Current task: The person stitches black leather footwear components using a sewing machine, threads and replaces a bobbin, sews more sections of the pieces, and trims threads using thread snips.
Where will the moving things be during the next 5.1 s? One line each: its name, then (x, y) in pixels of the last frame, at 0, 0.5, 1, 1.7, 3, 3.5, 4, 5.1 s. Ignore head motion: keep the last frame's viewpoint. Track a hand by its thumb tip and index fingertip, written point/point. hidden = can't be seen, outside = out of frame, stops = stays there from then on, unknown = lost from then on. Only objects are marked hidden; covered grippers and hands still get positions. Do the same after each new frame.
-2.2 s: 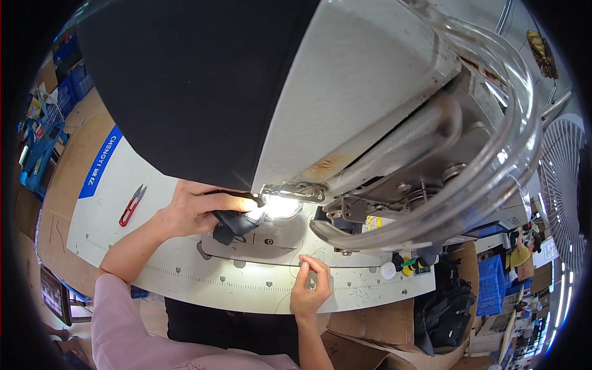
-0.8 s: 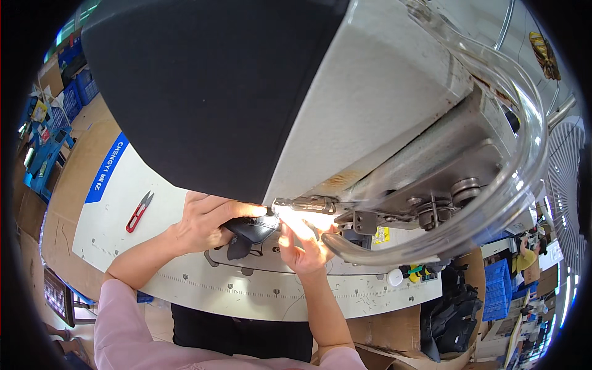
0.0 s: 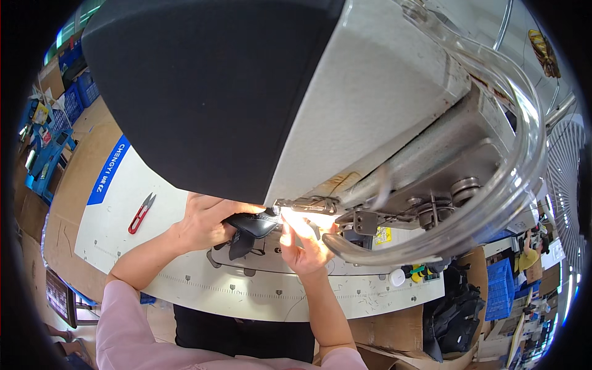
black leather boot upper: (250, 229) (254, 230) (254, 230) (253, 230) (255, 243) (255, 239) (254, 240) (249, 230)
left hand: (236, 220)/(257, 208) (242, 222)/(258, 209) (243, 219)/(255, 209) (244, 219)/(254, 206) (236, 227)/(256, 223) (234, 225)/(252, 222) (238, 223)/(252, 225) (240, 214)/(253, 207)

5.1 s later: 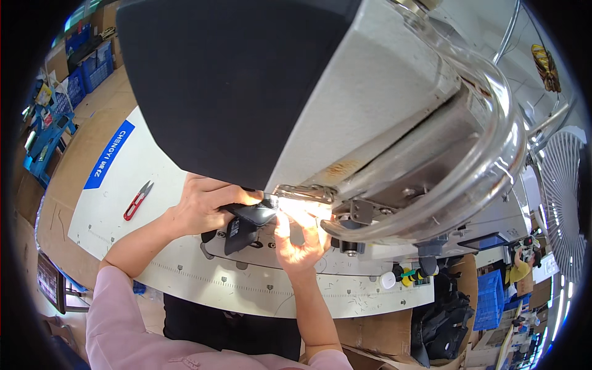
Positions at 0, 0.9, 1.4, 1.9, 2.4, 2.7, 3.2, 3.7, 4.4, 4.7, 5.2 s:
red thread snips: (138, 201) (138, 201) (139, 201) (198, 227) (223, 232) (148, 188) (121, 196) stops
black leather boot upper: (246, 222) (234, 205) (209, 213) (213, 213) (215, 213) (201, 193) (172, 181) (132, 297) (240, 267) (234, 264) (235, 262)
left hand: (238, 205)/(252, 199) (214, 215)/(230, 206) (133, 203)/(137, 194) (188, 229)/(199, 207) (212, 235)/(223, 219) (144, 198)/(149, 189) (140, 233)/(140, 202) (36, 225)/(54, 144) (258, 198)/(260, 197) (249, 191)/(257, 180) (249, 187)/(256, 179)
right hand: (282, 219)/(289, 211) (252, 253)/(265, 238) (238, 244)/(248, 237) (253, 249)/(256, 248) (259, 242)/(261, 240) (237, 244)/(224, 213) (212, 223)/(202, 211) (140, 291)/(144, 277) (265, 244)/(266, 237) (262, 244)/(266, 230) (263, 241)/(266, 226)

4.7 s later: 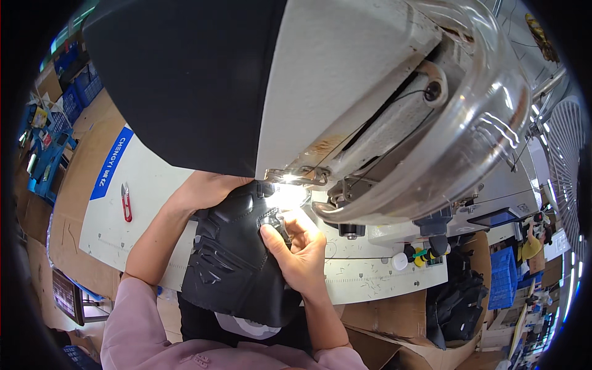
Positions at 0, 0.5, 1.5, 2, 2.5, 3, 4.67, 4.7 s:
red thread snips: (127, 203) (127, 203) (127, 203) (127, 203) (137, 205) (205, 261) (236, 254) (237, 253)
black leather boot upper: (240, 254) (240, 253) (239, 249) (232, 248) (238, 290) (257, 331) (298, 311) (300, 311)
left hand: (250, 181)/(257, 168) (249, 177)/(256, 168) (243, 158)/(247, 152) (203, 150)/(203, 140) (135, 213)/(137, 199) (212, 262)/(212, 237) (239, 252)/(241, 241) (242, 252)/(243, 241)
right hand: (266, 232)/(270, 218) (266, 229)/(269, 214) (272, 220)/(277, 217) (279, 217)/(278, 216) (267, 282)/(281, 265) (277, 328)/(282, 303) (292, 362)/(285, 355) (291, 362)/(285, 355)

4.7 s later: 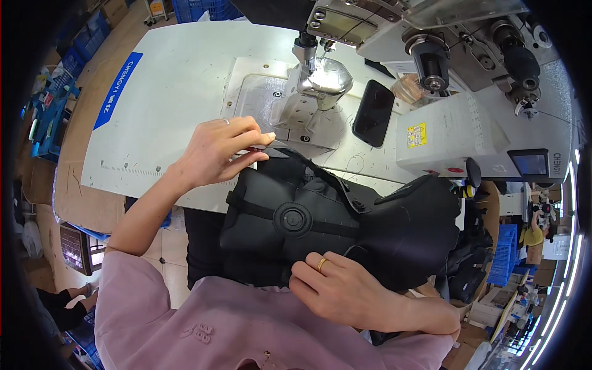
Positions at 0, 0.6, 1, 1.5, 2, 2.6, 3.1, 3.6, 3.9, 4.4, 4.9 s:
red thread snips: (261, 150) (328, 207) (301, 162) (176, 112) (118, 131) stops
black leather boot upper: (333, 222) (358, 218) (387, 245) (496, 252) (462, 268) stops
black leather boot upper: hidden hidden hidden hidden (402, 333) (398, 325) (410, 317) (249, 192) (249, 156) (268, 141) (257, 151)
left hand: (264, 155)/(266, 141) (311, 212)/(332, 189) (285, 166)/(299, 149) (177, 116)/(177, 98) (177, 110)/(174, 97) (144, 115)/(133, 99) (347, 324)/(396, 261) (265, 99)/(272, 102) (269, 59)/(274, 61) (279, 53)/(283, 45) (272, 68)/(276, 53)
right hand: (311, 291)/(305, 282) (383, 229)/(423, 216) (424, 263)/(434, 256) (481, 258)/(484, 251) (428, 303)/(437, 301) (403, 327)/(395, 333) (406, 349)/(424, 316) (290, 152)/(296, 152) (290, 117)/(293, 132) (314, 114)/(328, 121) unknown

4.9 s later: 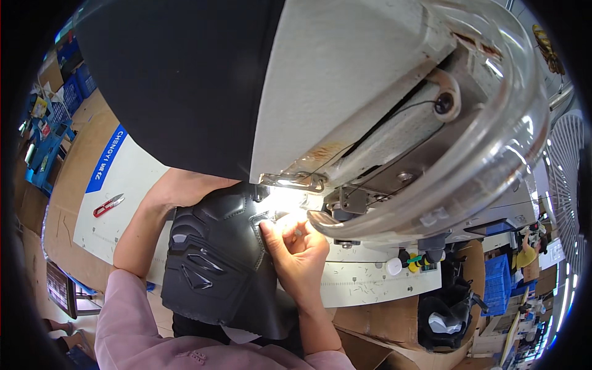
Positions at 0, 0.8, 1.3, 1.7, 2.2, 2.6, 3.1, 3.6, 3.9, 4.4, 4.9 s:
black leather boot upper: (227, 259) (223, 257) (239, 252) (241, 248) (262, 252) (256, 240) (253, 238) (233, 236) (233, 235) (224, 230) (222, 232)
left hand: (236, 182)/(240, 165) (230, 168)/(234, 154) (232, 174)/(236, 160) (231, 167)/(236, 156) (234, 182)/(236, 176) (266, 318)/(277, 255) (205, 270)/(255, 251) (184, 301)/(190, 255) (209, 224)/(193, 174) (196, 209)/(191, 165) (202, 211)/(196, 168)

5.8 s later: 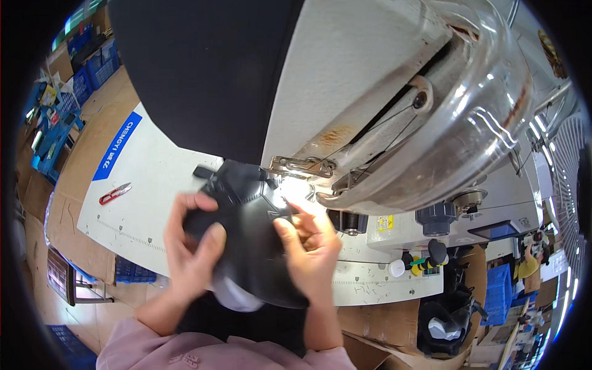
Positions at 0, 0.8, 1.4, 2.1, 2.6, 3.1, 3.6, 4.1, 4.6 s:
black leather boot upper: (250, 231) (258, 231) (239, 224) (228, 215) (215, 213) (234, 203) (231, 209) (225, 206) (225, 204)
left hand: (220, 228)/(209, 204) (238, 252)/(226, 231) (214, 202)/(212, 186) (230, 185)/(215, 132) (219, 173)/(226, 136) (214, 196)/(189, 154) (207, 181)/(216, 161) (205, 169)/(210, 158) (211, 163)/(218, 154)
right hand: (282, 222)/(291, 211) (291, 221)/(299, 215) (275, 220)/(290, 206) (270, 221)/(293, 200) (264, 224)/(283, 204) (309, 177)/(303, 163) (316, 192)/(319, 174) (314, 183)/(314, 178) (318, 180)/(314, 186)

